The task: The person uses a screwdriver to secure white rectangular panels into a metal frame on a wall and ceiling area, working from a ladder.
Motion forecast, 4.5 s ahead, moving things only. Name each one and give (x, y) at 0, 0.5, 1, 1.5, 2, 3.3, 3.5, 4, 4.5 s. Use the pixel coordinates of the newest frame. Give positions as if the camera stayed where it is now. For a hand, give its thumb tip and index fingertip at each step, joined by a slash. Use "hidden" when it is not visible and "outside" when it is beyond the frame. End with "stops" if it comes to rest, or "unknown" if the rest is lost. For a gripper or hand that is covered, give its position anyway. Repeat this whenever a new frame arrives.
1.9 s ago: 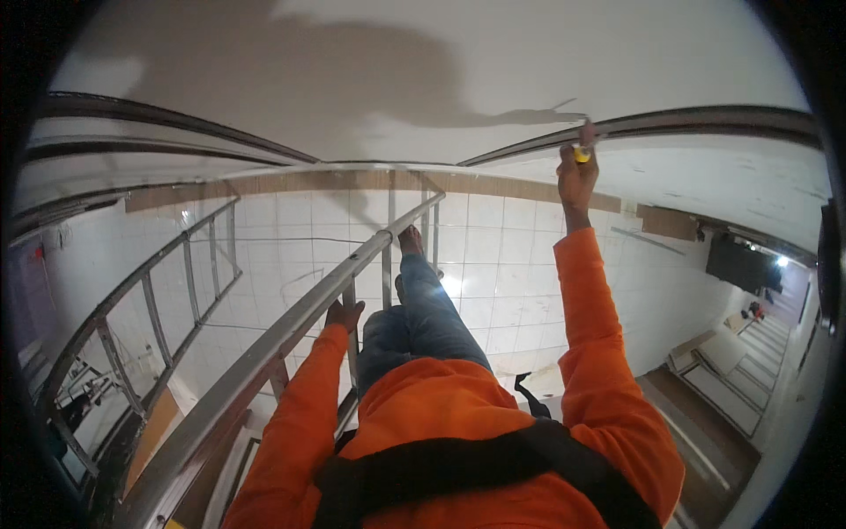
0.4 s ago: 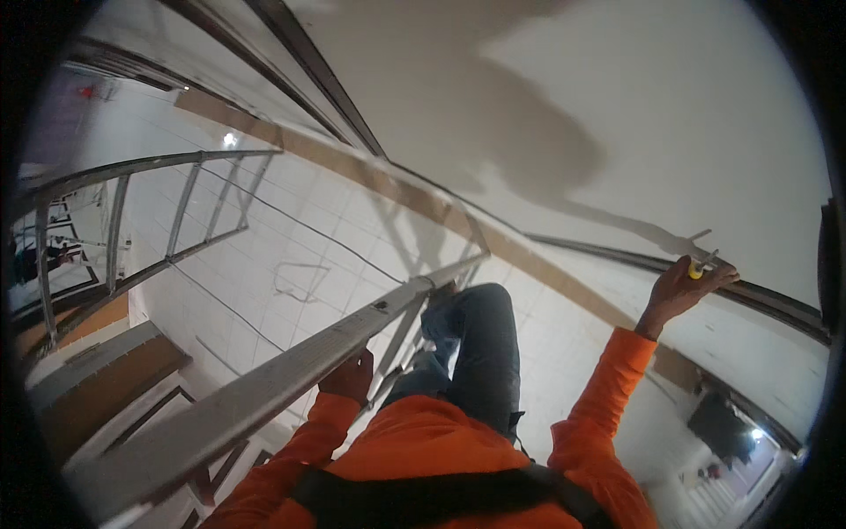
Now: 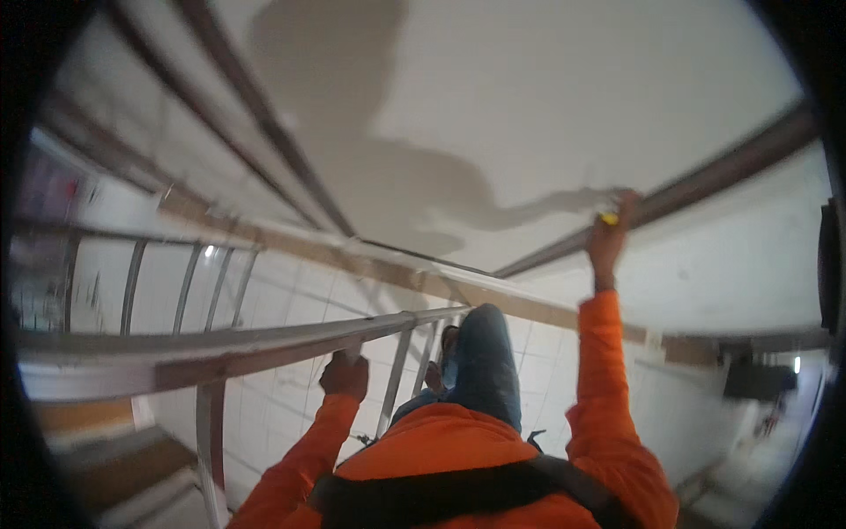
red and yellow screwdriver: (608, 218) (603, 230) (590, 214) (606, 241) (619, 236) (631, 242) (627, 229) (634, 240) (634, 240)
left hand: (363, 360)/(350, 354) (343, 352)/(330, 350) (336, 357)/(326, 357) (342, 337)/(333, 336) (383, 324)/(377, 321) (624, 196)/(620, 205) (625, 199)/(622, 202) (630, 197)/(629, 202) (622, 190)/(623, 193)
right hand: (602, 219)/(628, 193) (597, 230)/(628, 202) (586, 214)/(625, 197) (602, 245)/(605, 240) (620, 244)/(618, 230) (642, 239)/(631, 228) (623, 232)/(627, 225) (627, 259)/(634, 257) (642, 268)/(643, 262)

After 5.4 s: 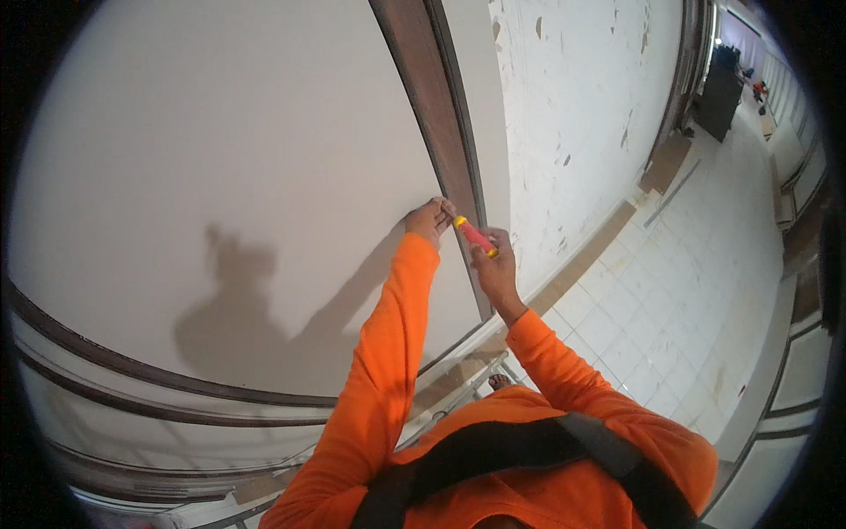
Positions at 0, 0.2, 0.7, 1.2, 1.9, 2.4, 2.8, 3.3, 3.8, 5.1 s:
red and yellow screwdriver: (464, 226) (464, 227) (471, 229) (471, 227) (468, 230) (468, 225) (468, 226) (481, 224) (414, 146) (416, 146)
left hand: (441, 199)/(442, 201) (440, 201)/(442, 203) (440, 194)/(443, 196) (428, 201)/(439, 198) (438, 203)/(444, 201) (445, 200)/(447, 202) (437, 197)/(442, 199) (432, 198)/(435, 198) (443, 195)/(444, 198) (489, 203)/(497, 199)
right hand: (477, 241)/(482, 232) (484, 238)/(482, 236) (485, 245)/(488, 233) (496, 235)/(489, 238) (496, 240)/(482, 247) (477, 240)/(479, 234) (479, 244)/(481, 234) (500, 232)/(503, 221) (409, 153)/(415, 142) (406, 159)/(415, 145)

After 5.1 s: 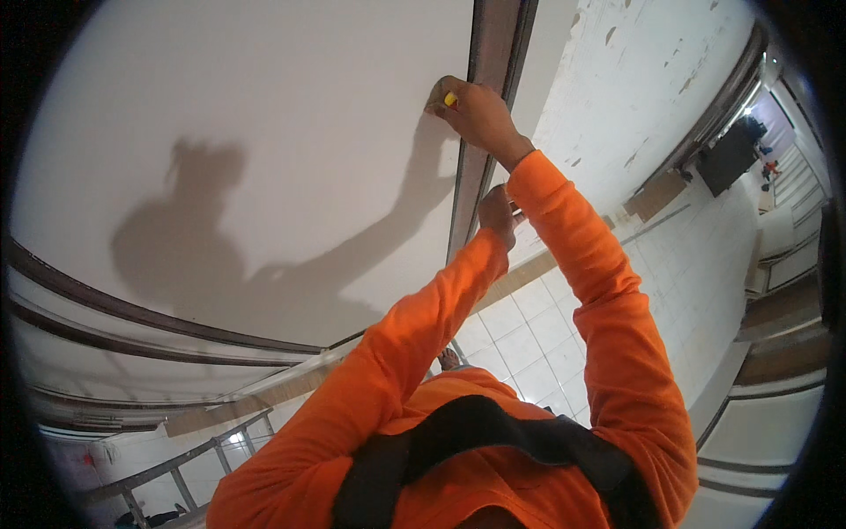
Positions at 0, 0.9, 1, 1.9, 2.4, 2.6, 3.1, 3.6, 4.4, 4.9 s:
red and yellow screwdriver: (449, 99) (479, 118) (494, 126) (486, 274) (492, 284) (489, 281) (490, 285) (497, 155) (491, 149) (484, 146)
left hand: (500, 181)/(507, 179) (419, 87)/(429, 89) (421, 85)/(430, 86) (410, 244)/(413, 243) (430, 272)/(439, 271) (434, 267)/(444, 267) (434, 259)/(443, 253) (448, 103)/(462, 110) (466, 107)/(473, 113) (462, 108)/(471, 112)
right hand: (434, 109)/(448, 98) (461, 121)/(471, 118) (476, 130)/(487, 131) (504, 278)/(500, 273) (513, 285)/(511, 281) (509, 282)/(509, 278) (519, 291)/(511, 292) (512, 186)/(523, 168) (511, 174)/(521, 166) (505, 170)/(514, 159)

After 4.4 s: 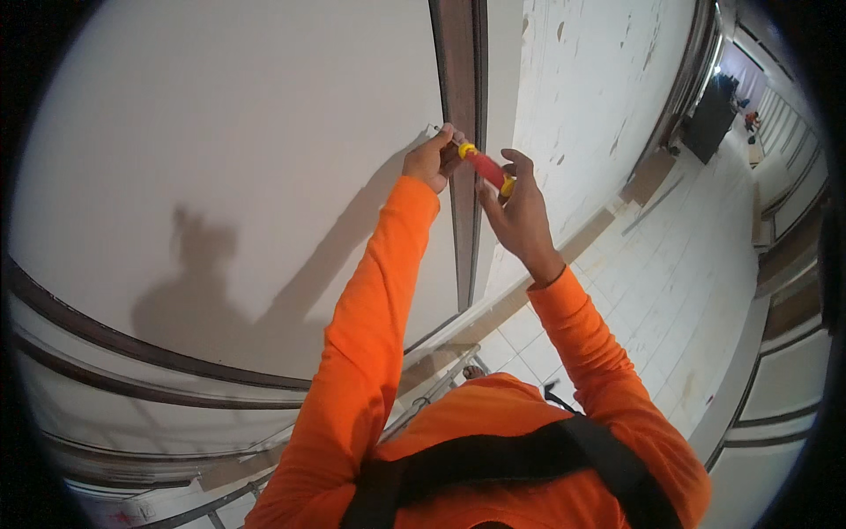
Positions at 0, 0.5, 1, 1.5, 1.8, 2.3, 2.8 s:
right hand: (496, 175)/(504, 168) (491, 174)/(497, 164) (507, 157)/(507, 156) (496, 160)/(508, 152) (487, 171)/(505, 157) (487, 176)/(485, 141) (496, 139)/(474, 155)

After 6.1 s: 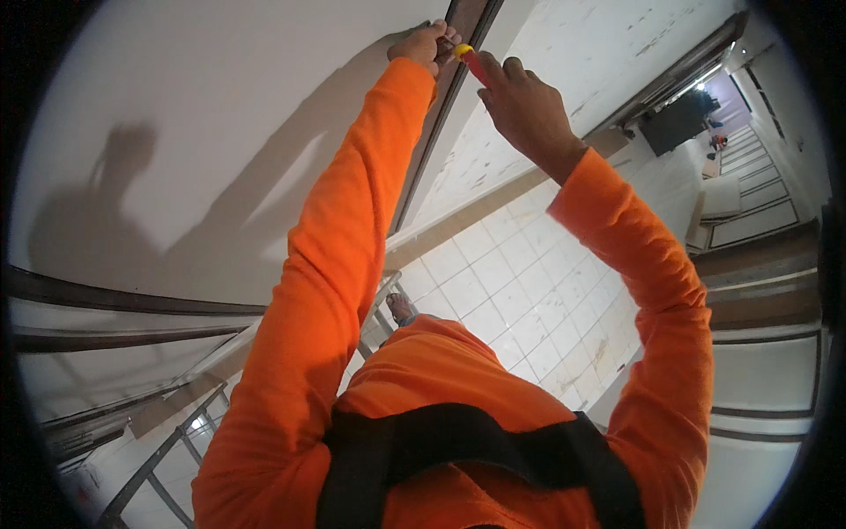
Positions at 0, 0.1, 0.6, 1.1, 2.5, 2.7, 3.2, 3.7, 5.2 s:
red and yellow screwdriver: (467, 56) (467, 56) (473, 53) (472, 55) (466, 53) (461, 54) (467, 58) (468, 94) (412, 141)
left hand: (440, 21)/(449, 29) (438, 28)/(444, 34) (438, 26)/(451, 30) (443, 27)/(452, 33) (433, 26)/(439, 32) (432, 31)/(439, 34) (433, 33)/(437, 34) (247, 169)/(254, 159) (347, 410)/(328, 404)
right hand: (491, 81)/(491, 55) (484, 86)/(487, 58) (501, 57)/(486, 69) (485, 67)/(494, 58) (477, 69)/(478, 44) (481, 78)/(471, 47) (485, 59)/(469, 65) (486, 97)/(463, 104) (411, 148)/(405, 134)

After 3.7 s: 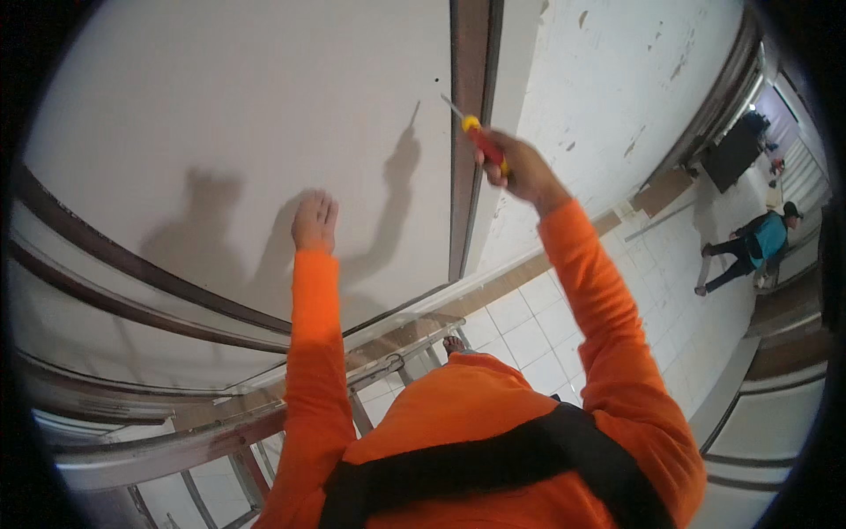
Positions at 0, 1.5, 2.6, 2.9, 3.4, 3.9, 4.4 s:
red and yellow screwdriver: (476, 131) (454, 182) (240, 252) (227, 247) (222, 232) (268, 288) (423, 351)
left hand: (307, 198)/(314, 192) (373, 421)/(357, 412) (384, 402)/(368, 396) (371, 396)/(354, 398) (375, 396)/(358, 398) (374, 392)/(362, 397) (386, 405)/(377, 413)
right hand: (490, 131)/(474, 140) (454, 188)/(448, 176) (238, 255)/(217, 259) (222, 268)/(209, 260) (215, 249)/(201, 246) (279, 291)/(275, 286) (428, 358)/(431, 354)

